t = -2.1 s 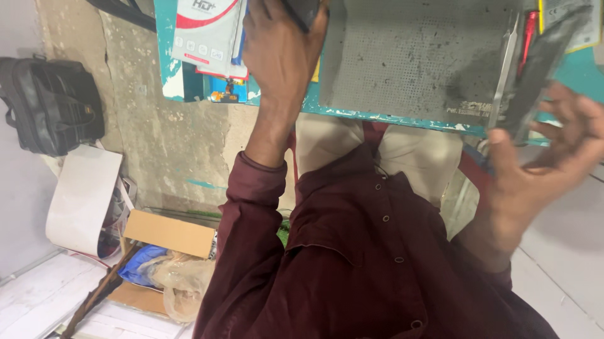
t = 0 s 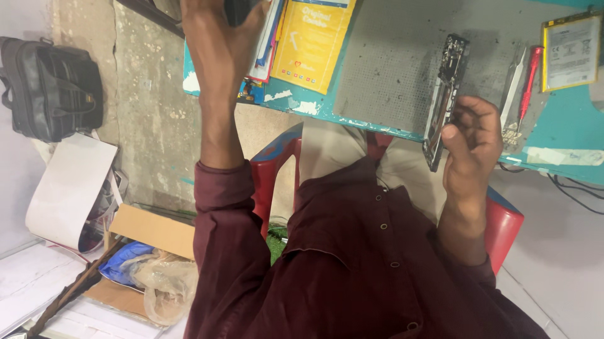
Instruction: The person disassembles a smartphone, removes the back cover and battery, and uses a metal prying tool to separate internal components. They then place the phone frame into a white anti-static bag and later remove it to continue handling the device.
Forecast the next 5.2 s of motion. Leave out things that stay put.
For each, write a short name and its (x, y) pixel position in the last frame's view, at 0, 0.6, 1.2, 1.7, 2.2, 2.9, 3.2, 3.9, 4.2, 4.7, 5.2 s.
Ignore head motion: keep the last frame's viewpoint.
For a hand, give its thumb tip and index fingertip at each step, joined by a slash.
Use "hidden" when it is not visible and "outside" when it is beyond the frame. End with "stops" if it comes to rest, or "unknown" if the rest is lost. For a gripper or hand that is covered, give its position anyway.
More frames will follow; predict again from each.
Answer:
opened smartphone frame: (445, 102) (445, 111) (439, 97) (422, 99) (406, 124) (454, 85) (454, 85) (470, 58) (468, 52) (468, 45) (478, 42)
black phone display panel: (238, 9) outside stops
left hand: (264, 6)/outside (398, 102)/(392, 51) (419, 173)/(454, 37) (414, 175)/(452, 50) (405, 184)/(433, 76) outside outside (435, 83)/(459, 64) (450, 65)/(457, 43) (444, 69)/(440, 56) (437, 62)/(438, 56)
right hand: (447, 129)/(464, 104) (496, 126)/(435, 100) (440, 118)/(444, 96) (419, 122)/(427, 99) (406, 135)/(417, 110) (484, 19)/(526, 4) outside (443, 103)/(540, 42) (443, 99)/(537, 42) (451, 89)/(547, 33) (453, 92)/(549, 38)

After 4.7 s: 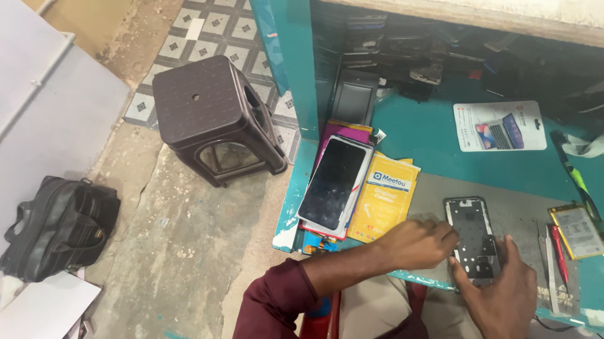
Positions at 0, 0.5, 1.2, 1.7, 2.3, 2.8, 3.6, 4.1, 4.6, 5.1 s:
opened smartphone frame: (471, 239) (476, 238) (483, 237) (480, 241) (471, 243) (471, 237) (479, 252) (472, 264) (470, 257) (467, 257)
left hand: (448, 248)/(444, 239) (442, 243)/(442, 238) (446, 240)/(446, 233) (443, 247)/(436, 236) (447, 258)/(436, 232) (444, 247)/(437, 219) (458, 263)/(449, 222) (470, 329)/(471, 223) (470, 322)/(472, 218) (466, 320)/(479, 227)
right hand: (453, 263)/(510, 236) (453, 265)/(511, 239) (456, 264)/(512, 240) (454, 264)/(507, 239) (448, 264)/(504, 239) (450, 258)/(508, 235) (461, 274)/(533, 253) (482, 292)/(491, 252) (471, 285)/(486, 248) (466, 283)/(483, 247)

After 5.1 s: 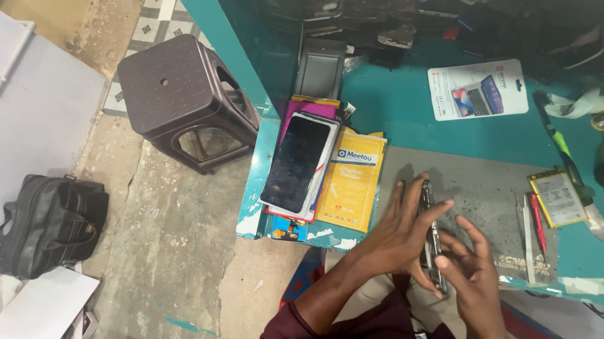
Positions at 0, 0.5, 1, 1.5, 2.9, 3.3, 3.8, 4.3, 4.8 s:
opened smartphone frame: (432, 235) (431, 241) (426, 240) (433, 244) (431, 225) (412, 211) (425, 219) (407, 222) (401, 226)
metal tweezers: (528, 240) (528, 240) (528, 240) (528, 240) (532, 222) (504, 259) (510, 282) (469, 296) (460, 293)
left hand: (437, 296)/(446, 202) (432, 306)/(442, 205) (438, 299)/(437, 203) (442, 299)/(444, 212) (442, 288)/(441, 197) (412, 267)/(424, 190) (425, 277)/(433, 194) (408, 265)/(412, 194) (401, 268)/(401, 195)
right hand: (439, 258)/(459, 219) (436, 261)/(459, 220) (431, 259)/(455, 220) (504, 247)/(531, 241) (527, 228)/(537, 224) (511, 255)/(504, 248) (489, 267)/(487, 261) (454, 284)/(457, 274) (443, 278)/(451, 272)

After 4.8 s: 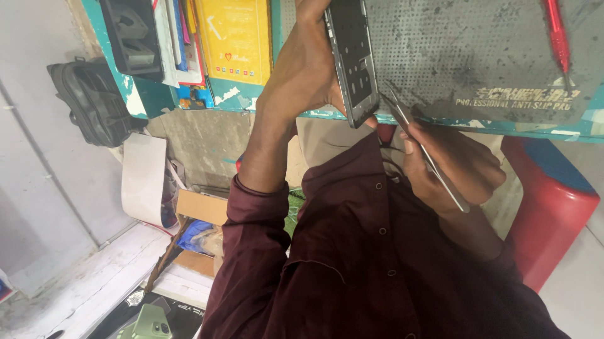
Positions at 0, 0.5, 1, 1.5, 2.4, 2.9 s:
opened smartphone frame: (352, 55) (353, 56) (351, 62) (346, 56) (341, 41) (342, 31)
metal tweezers: (425, 151) (420, 145) (408, 117) (399, 107) (380, 38) (382, 19)
left hand: (367, 117)/outside (372, 119)/outside (368, 117)/(334, 6) (366, 113)/outside (369, 111)/outside (365, 113)/outside
right hand: (409, 128)/(418, 119) (408, 133)/(411, 123) (392, 108)/(399, 96) (385, 88)/(389, 72) (367, 21)/outside (372, 6)/outside

